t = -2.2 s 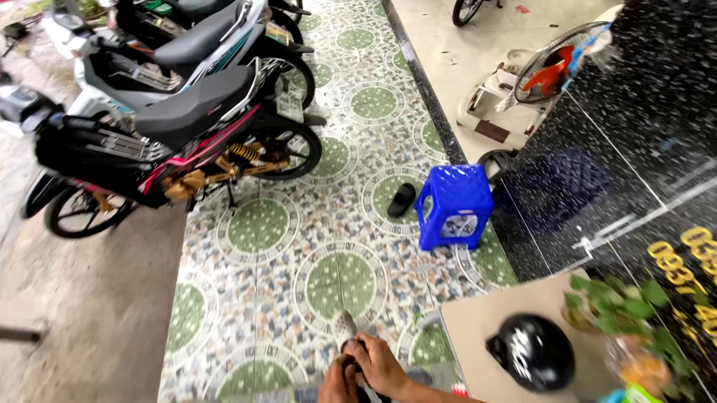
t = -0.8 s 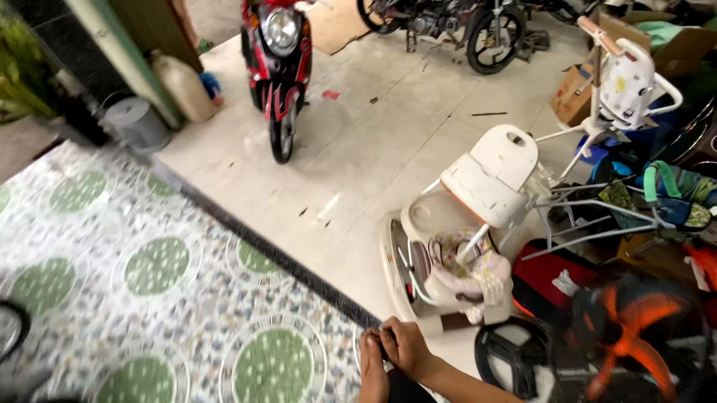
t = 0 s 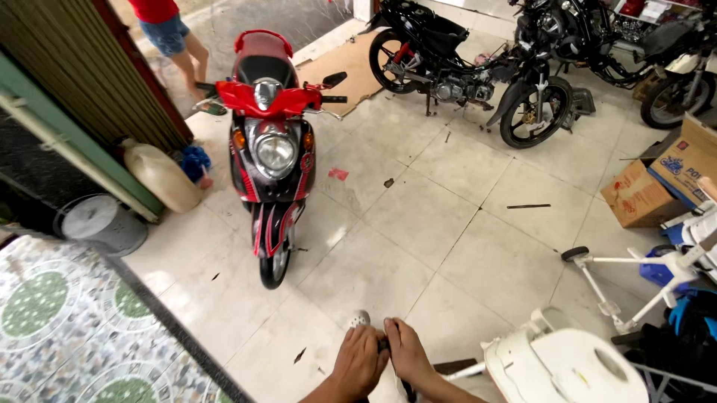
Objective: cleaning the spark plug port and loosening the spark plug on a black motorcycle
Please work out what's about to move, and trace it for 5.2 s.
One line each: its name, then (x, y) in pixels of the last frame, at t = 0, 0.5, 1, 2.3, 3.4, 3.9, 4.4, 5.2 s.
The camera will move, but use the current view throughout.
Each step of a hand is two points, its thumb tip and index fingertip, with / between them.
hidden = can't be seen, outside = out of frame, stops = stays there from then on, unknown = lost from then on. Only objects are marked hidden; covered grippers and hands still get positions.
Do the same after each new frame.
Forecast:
black spark plug cap (old): (383, 343) (389, 352) (406, 373) hidden hidden hidden outside outside
small clear plastic bag: (408, 391) (408, 390) hidden hidden outside outside outside outside
left hand: (385, 345)/(382, 344) (389, 349)/(397, 341) (409, 375)/(418, 370) outside unknown
right hand: (385, 319)/(387, 337) (403, 320)/(398, 337) (423, 354)/(425, 361) outside outside outside outside outside

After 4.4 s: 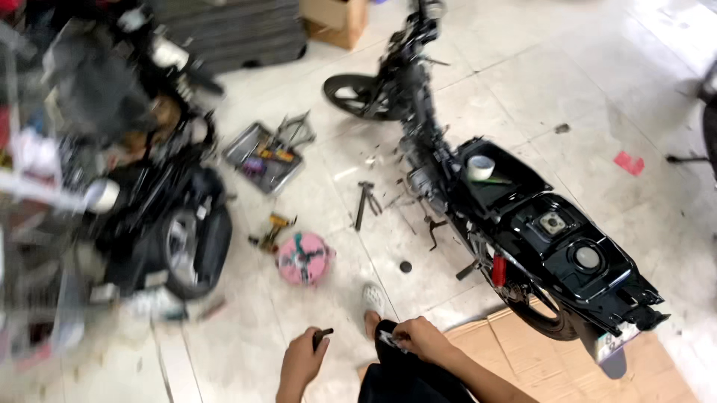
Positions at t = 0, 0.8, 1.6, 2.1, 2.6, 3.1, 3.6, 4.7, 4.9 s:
black spark plug cap (new): hidden hidden hidden hidden hidden (380, 306) hidden (354, 316) (375, 325)
black spark plug cap (old): (322, 335) (386, 315) (453, 309) stops
small clear plastic bag: (392, 340) (439, 304) (406, 320) (400, 334) (369, 323) (369, 314) (355, 323) (346, 315) (366, 319)
left hand: (326, 341)/(322, 339) (394, 323)/(391, 312) (405, 325)/(391, 297) (384, 300)/(387, 307) (361, 292)/(368, 296) (360, 288)/(365, 298) (348, 285)/(355, 299) (329, 283)/(338, 294) (365, 289)/(361, 292)
right hand: (398, 345)/(394, 342) (429, 314)/(428, 311) (404, 315)/(400, 310) (394, 320)/(389, 314) (373, 298)/(375, 296) (364, 298)/(381, 306) (375, 329)/(379, 325) (368, 327)/(357, 311) (388, 335)/(373, 319)

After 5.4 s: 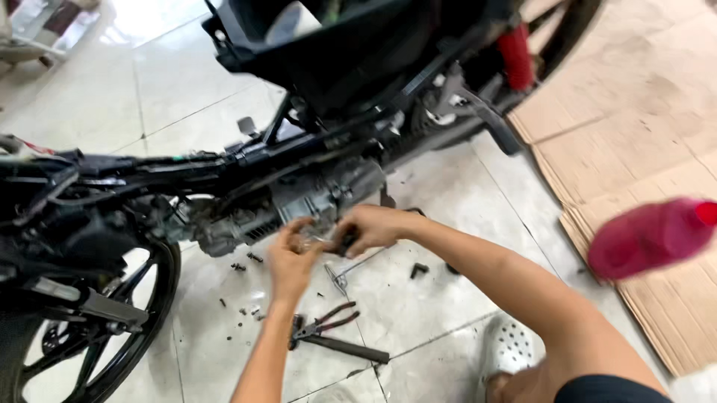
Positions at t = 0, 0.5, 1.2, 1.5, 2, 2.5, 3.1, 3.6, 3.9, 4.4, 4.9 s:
black spark plug cap (new): (345, 240) (421, 257) outside outside outside outside outside outside outside outside (94, 58)
small clear plastic bag: (315, 241) (231, 205) (231, 205) (231, 205) hidden hidden hidden hidden hidden hidden hidden
left hand: (330, 240)/(312, 221) (359, 282)/(325, 264) (604, 222)/(561, 210) (643, 38)/(598, 59) outside outside outside outside outside outside (139, 74)/(124, 75)
right hand: (344, 252)/(330, 240) (417, 268)/(414, 265) unknown

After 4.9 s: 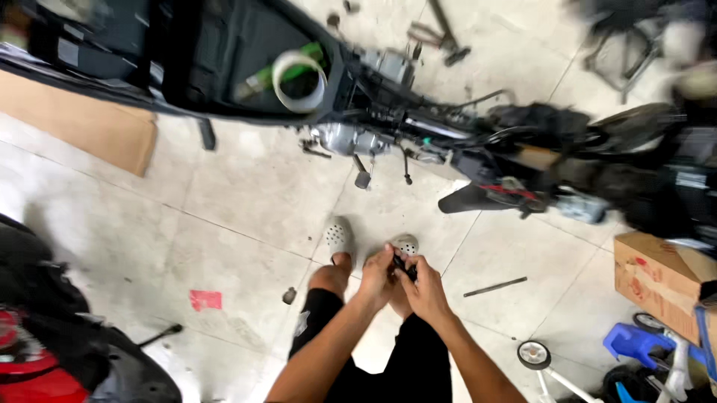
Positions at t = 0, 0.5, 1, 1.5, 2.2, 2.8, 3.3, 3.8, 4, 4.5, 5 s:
black spark plug cap (new): (407, 269) (416, 204) (422, 210) (424, 190) (420, 187) (408, 211) (411, 188) (426, 191) (431, 189) (436, 187) (430, 181)
left hand: (390, 239)/(400, 250) (411, 184)/(413, 189) (382, 160)/(388, 169) (408, 171)/(411, 168) (415, 171)/(415, 175) (413, 169)/(415, 176) (408, 173)/(413, 181) (411, 178)/(418, 172) (421, 180)/(422, 177) stops
right hand: (399, 269)/(408, 267) (408, 199)/(412, 204) (413, 204)/(418, 210) (411, 193)/(416, 179) (410, 188)/(407, 181) (405, 206)/(405, 204) (406, 191)/(412, 185) (417, 189)/(424, 185) (424, 187)/(428, 182) (430, 183)/(431, 178) (429, 180)/(426, 177)

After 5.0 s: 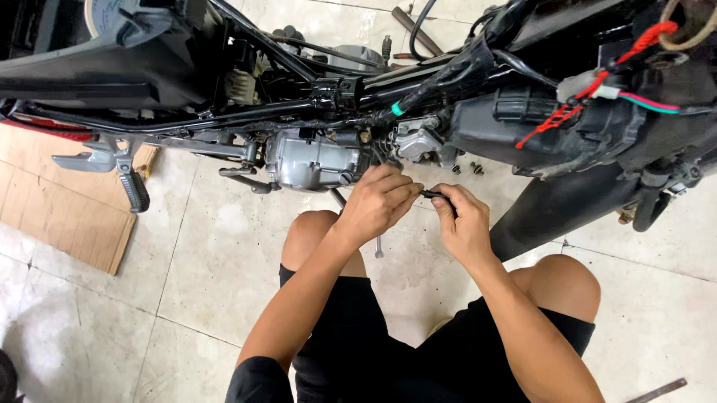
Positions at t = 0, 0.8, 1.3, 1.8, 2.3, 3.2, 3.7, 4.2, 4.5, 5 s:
black spark plug cap (new): (438, 197) (431, 188) (441, 194) (436, 192) (432, 192) (428, 190) (435, 192) (427, 192) (436, 193) (425, 190)
black ignition wire: (387, 161) (381, 161) (381, 159) (379, 160) (377, 161) (375, 163) (379, 156) (372, 158) (373, 152) (379, 154)
left hand: (418, 193)/(418, 192) (415, 188)/(414, 189) (410, 189)/(412, 192) (407, 188)/(416, 187) (408, 190)/(411, 192) (405, 188)/(412, 189) (406, 185)/(407, 186) (402, 185)/(402, 188) (401, 180)/(402, 183) (399, 180)/(402, 181)
right hand: (436, 195)/(431, 191) (441, 183)/(430, 194) (428, 191)/(428, 186) (434, 185)/(430, 193) (431, 185)/(424, 195) (426, 185)/(423, 191) (428, 192)/(429, 182) (421, 188)/(419, 197) (427, 192)/(426, 182) (412, 187)/(412, 182)

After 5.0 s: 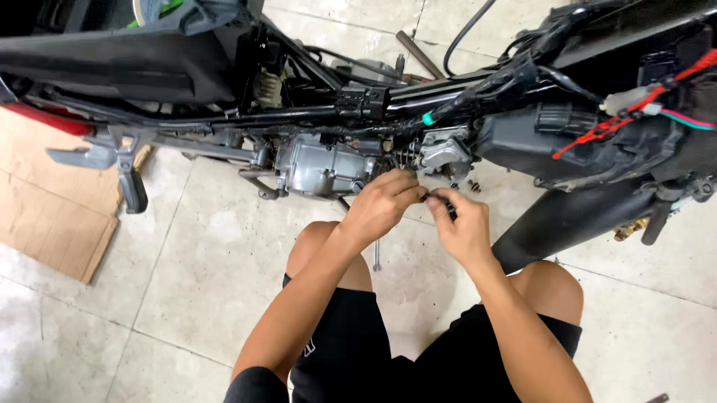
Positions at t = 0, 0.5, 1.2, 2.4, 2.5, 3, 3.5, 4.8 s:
black spark plug cap (new): (443, 204) (445, 200) (433, 207) (460, 217) (462, 217) (447, 212) (445, 216) (451, 213)
black ignition wire: (401, 166) (400, 167) (391, 164) (415, 208) (415, 207) (418, 207) (421, 209) (423, 193)
left hand: (419, 193)/(421, 194) (413, 189)/(433, 181) (414, 193)/(411, 195) (421, 212)/(430, 193) (420, 211)/(431, 190) (423, 211)/(430, 201) (429, 211)/(421, 205) (442, 215)/(437, 197)
right hand: (430, 200)/(429, 196) (426, 200)/(434, 191) (417, 203)/(420, 196) (452, 221)/(454, 196) (448, 223)/(455, 204) (435, 217)/(445, 205) (436, 215)/(439, 206) (463, 218)/(455, 200)

